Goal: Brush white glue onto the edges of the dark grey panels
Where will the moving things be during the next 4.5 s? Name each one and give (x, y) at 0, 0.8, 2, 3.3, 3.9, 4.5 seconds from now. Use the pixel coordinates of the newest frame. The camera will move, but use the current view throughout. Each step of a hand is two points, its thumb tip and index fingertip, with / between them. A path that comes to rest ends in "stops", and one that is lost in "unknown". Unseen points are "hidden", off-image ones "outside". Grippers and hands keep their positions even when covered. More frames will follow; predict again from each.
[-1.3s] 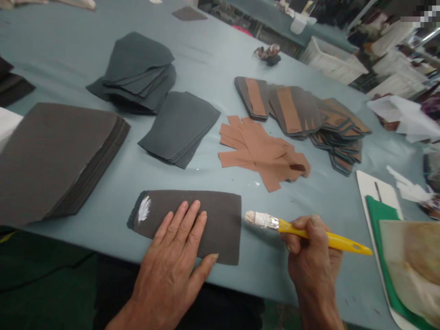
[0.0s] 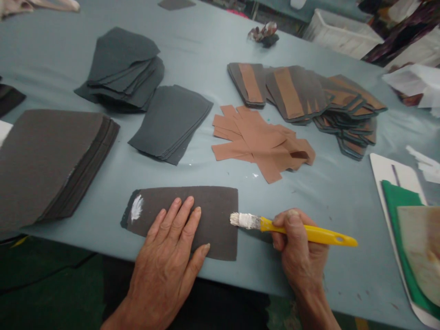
yellow-handled glue brush: (291, 229) (300, 231) (313, 210) (303, 177) (282, 161) (289, 182)
left hand: (201, 240)/(200, 211) (202, 241)/(200, 210) (201, 241)/(200, 211) (202, 240)/(201, 210) (201, 240)/(200, 210) (192, 243)/(197, 215)
right hand: (290, 209)/(273, 228) (299, 208)/(279, 228) (318, 192)/(299, 202) (321, 163)/(301, 173) (295, 146)/(282, 157) (292, 175)/(275, 175)

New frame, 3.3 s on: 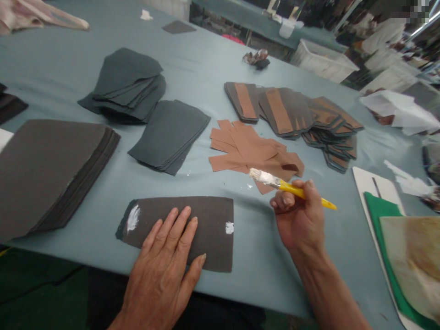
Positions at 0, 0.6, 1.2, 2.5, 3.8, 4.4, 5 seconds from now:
yellow-handled glue brush: (293, 190) (274, 174) (280, 194) (304, 209) (330, 200) stops
left hand: (198, 252)/(198, 221) (197, 251)/(197, 220) (188, 254)/(194, 225) (193, 195)/(190, 179) (247, 207)/(243, 190) (252, 204)/(247, 181) (252, 206)/(247, 185)
right hand: (308, 178)/(292, 185) (285, 161)/(274, 170) (283, 188)/(267, 187) (291, 201)/(280, 199) (315, 188)/(305, 185) (319, 186)/(311, 184) (318, 186)/(309, 183)

